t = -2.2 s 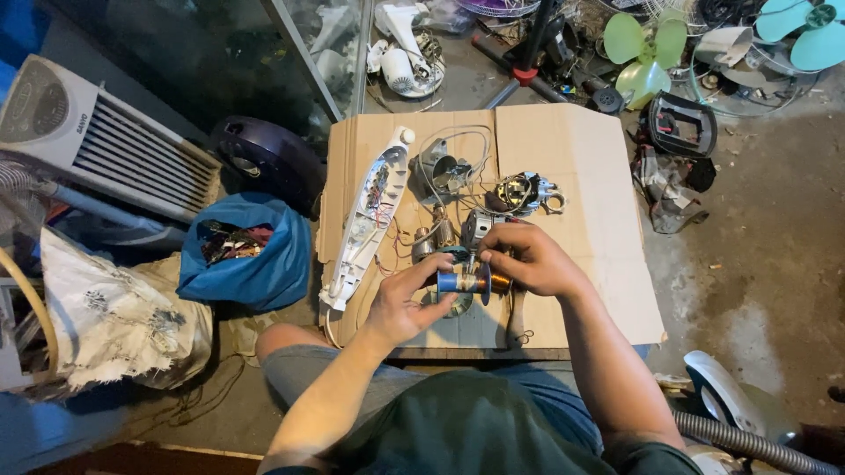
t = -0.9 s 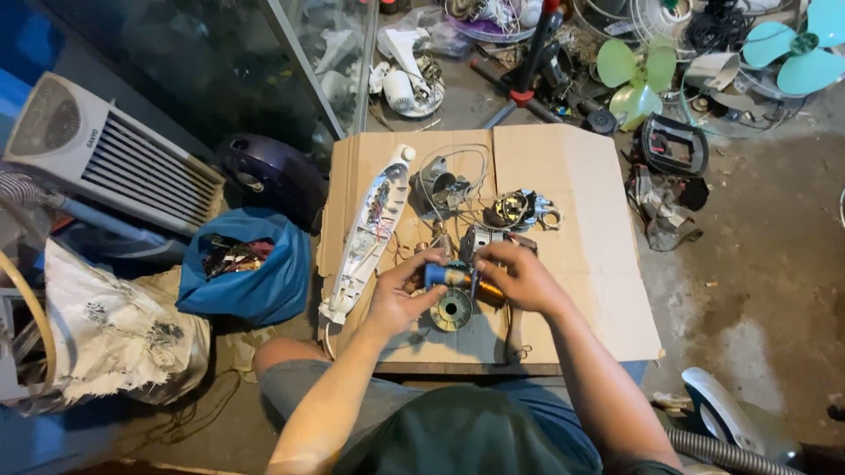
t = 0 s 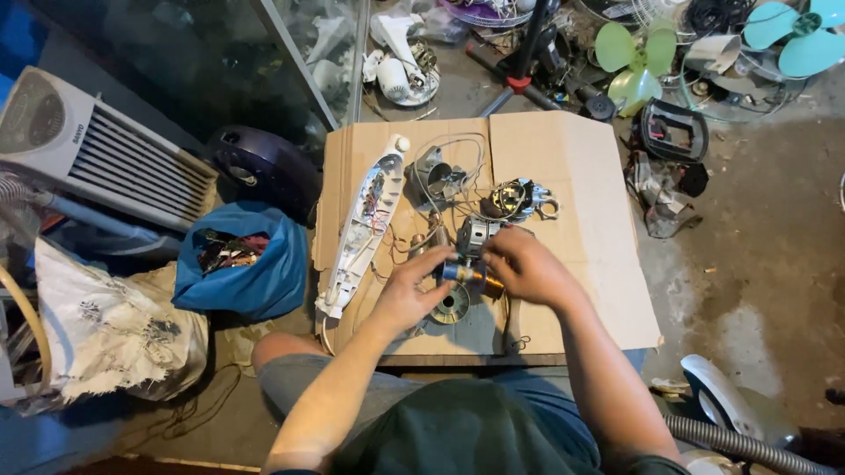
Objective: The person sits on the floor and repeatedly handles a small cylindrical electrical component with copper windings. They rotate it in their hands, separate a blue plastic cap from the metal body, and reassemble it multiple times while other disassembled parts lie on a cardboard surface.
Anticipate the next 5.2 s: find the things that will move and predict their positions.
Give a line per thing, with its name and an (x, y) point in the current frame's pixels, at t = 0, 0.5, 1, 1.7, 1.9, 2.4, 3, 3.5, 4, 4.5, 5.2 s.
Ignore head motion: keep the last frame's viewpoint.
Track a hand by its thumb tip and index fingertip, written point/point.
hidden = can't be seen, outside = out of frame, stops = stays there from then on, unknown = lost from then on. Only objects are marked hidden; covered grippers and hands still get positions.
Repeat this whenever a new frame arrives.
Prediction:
small blue spool of copper wire: (463, 273) (455, 262) (451, 260) (444, 254) (451, 267) (452, 264) (449, 238) (454, 256) (450, 259) stops
left hand: (454, 285)/(457, 256) (451, 273)/(452, 244) (444, 269)/(443, 237) (449, 267)/(429, 263) (457, 284)/(448, 269) (462, 290)/(461, 242) (449, 257)/(430, 230) (449, 263)/(437, 249) (450, 266)/(439, 253) (443, 278)/(435, 259) (435, 262)/(432, 256)
right hand: (489, 260)/(486, 257) (481, 273)/(479, 267) (475, 277)/(472, 269) (466, 264)/(463, 267) (464, 258)/(464, 265) (465, 276)/(473, 264) (465, 289)/(463, 277) (473, 274)/(471, 276) (472, 275)/(468, 275) (483, 271)/(481, 272) (481, 293)/(475, 298)

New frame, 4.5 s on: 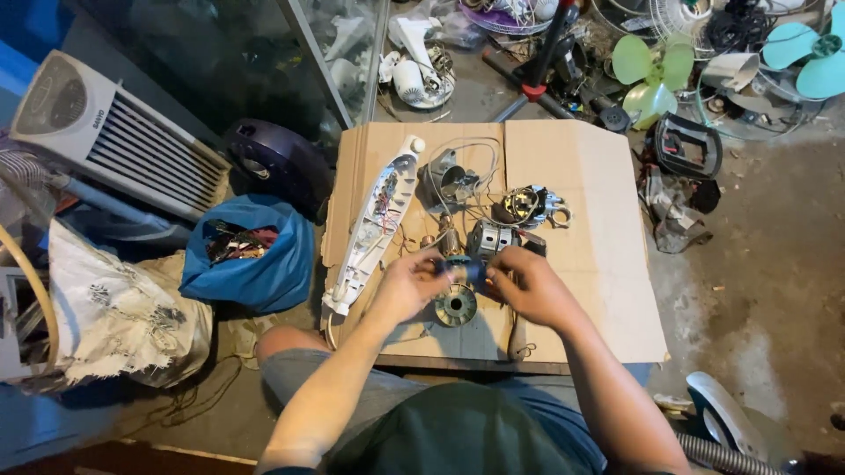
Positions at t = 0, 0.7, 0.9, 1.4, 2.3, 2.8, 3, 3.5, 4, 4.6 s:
small blue spool of copper wire: (459, 270) (457, 268) (472, 295) (475, 296) (467, 291) (470, 304) (457, 278) (452, 273) (452, 272) (465, 290)
left hand: (451, 282)/(443, 262) (443, 265)/(440, 259) (456, 295)/(452, 281) (460, 295)/(462, 280) (452, 285)/(454, 274) (454, 301)/(459, 282) (448, 282)/(439, 264) (441, 274)/(435, 261) (438, 272)/(434, 265) (446, 281)/(450, 276)
right hand: (492, 276)/(490, 277) (489, 298)/(482, 303) (496, 276)/(495, 279) (498, 278)/(496, 280) (493, 302)/(488, 301) (495, 296)/(488, 294) (492, 295)/(490, 291) (486, 302)/(486, 304) (487, 310)/(480, 309) (492, 301)/(487, 301)

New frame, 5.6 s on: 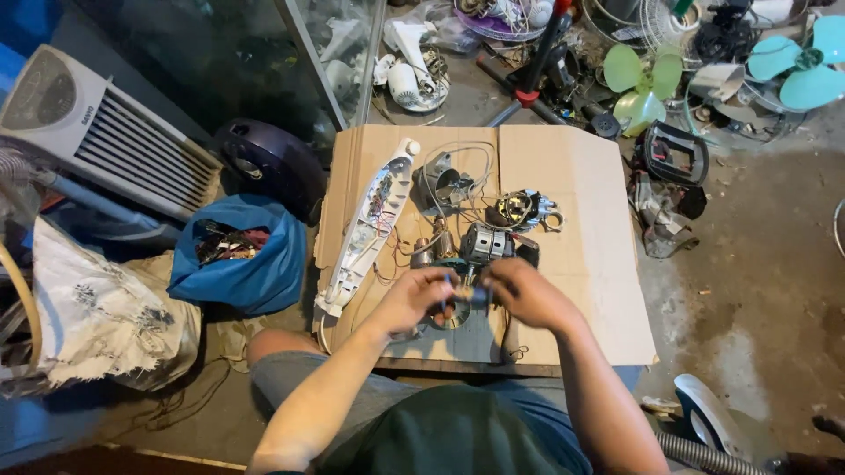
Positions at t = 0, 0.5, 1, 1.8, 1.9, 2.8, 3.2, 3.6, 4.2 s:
small blue spool of copper wire: (466, 294) (471, 310) (469, 317) (467, 307) (457, 299) (469, 319) (467, 315) (469, 304) (455, 304)
left hand: (450, 286)/(455, 280) (453, 296)/(457, 292) (453, 307)/(455, 301) (445, 297)/(450, 288) (447, 298)/(446, 285) (450, 314)/(451, 299) (447, 310)/(449, 299) (449, 302)/(449, 293) (451, 315)/(451, 299)

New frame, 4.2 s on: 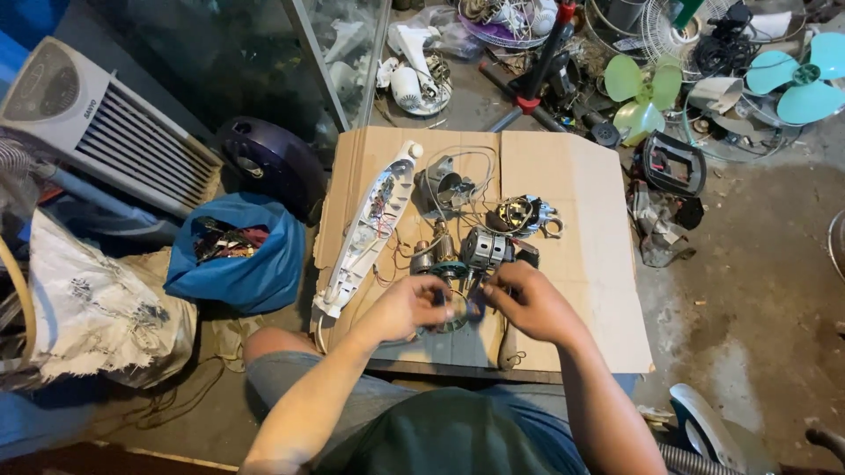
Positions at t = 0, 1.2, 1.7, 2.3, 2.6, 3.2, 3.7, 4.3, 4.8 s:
small blue spool of copper wire: (456, 306) (461, 285) (459, 289) (471, 316) (456, 276) (462, 302) (469, 308) (455, 287) (450, 276)
left hand: (451, 316)/(451, 300) (447, 280)/(449, 273) (441, 282)/(447, 277) (448, 303)/(454, 291) (440, 278)/(439, 267) (442, 290)/(446, 284) (448, 307)/(451, 294) (446, 294)/(445, 279) (444, 281)/(438, 267)
right hand: (489, 293)/(491, 298) (477, 320)/(473, 321) (479, 328)/(475, 329) (488, 296)/(483, 297) (477, 319)/(473, 324) (487, 302)/(477, 295) (491, 289)/(483, 287) stops

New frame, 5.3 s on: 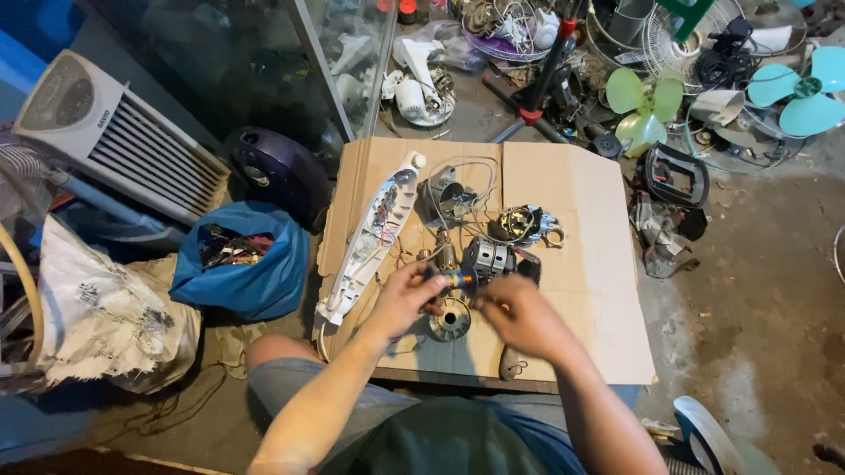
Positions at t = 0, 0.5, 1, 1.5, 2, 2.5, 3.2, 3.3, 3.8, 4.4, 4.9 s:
small blue spool of copper wire: (453, 280) (445, 274) (450, 278) (456, 290) (460, 305) (468, 314) (451, 284) (453, 285) (455, 287) (464, 312) (465, 309)
left hand: (441, 279)/(439, 274) (439, 276)/(435, 270) (435, 278)/(434, 275) (436, 283)/(438, 281) (441, 295)/(445, 294) (449, 309)/(450, 301) (444, 295)/(438, 277) (443, 292)/(439, 278) (443, 292)/(440, 278) (443, 304)/(451, 295) (443, 299)/(446, 294)
right hand: (480, 307)/(476, 308) (475, 318)/(467, 317) (474, 322)/(468, 324) (477, 321)/(467, 323) (481, 308)/(474, 308) (488, 297)/(481, 298) (486, 303)/(481, 304) (479, 315)/(481, 319) (480, 319)/(482, 323) (483, 310)/(472, 305) (480, 305)/(469, 301)

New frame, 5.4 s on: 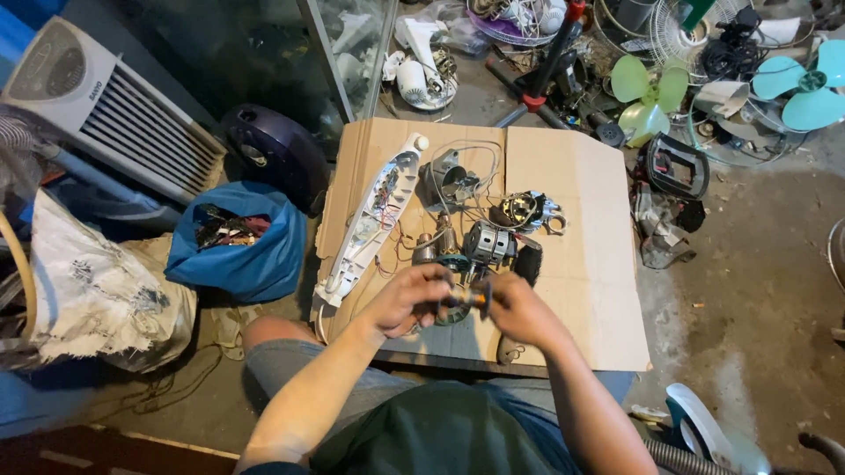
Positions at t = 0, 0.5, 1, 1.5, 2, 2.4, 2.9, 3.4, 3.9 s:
small blue spool of copper wire: (467, 297) (466, 287) (461, 280) (457, 272) (458, 274) (460, 299) (471, 286) (459, 267) (475, 310)
left hand: (446, 284)/(449, 282) (448, 282)/(448, 275) (447, 282)/(446, 271) (446, 278)/(444, 264) (457, 288)/(448, 265) (456, 312)/(457, 290) (453, 279)/(460, 264) (451, 274)/(444, 251) (459, 309)/(463, 289)
right hand: (482, 299)/(475, 305) (480, 308)/(475, 313) (477, 310)/(472, 310) (475, 306)/(471, 307) (485, 296)/(486, 300) (490, 288)/(487, 285) (484, 303)/(479, 302) (486, 295)/(483, 287) (485, 273)/(489, 275)

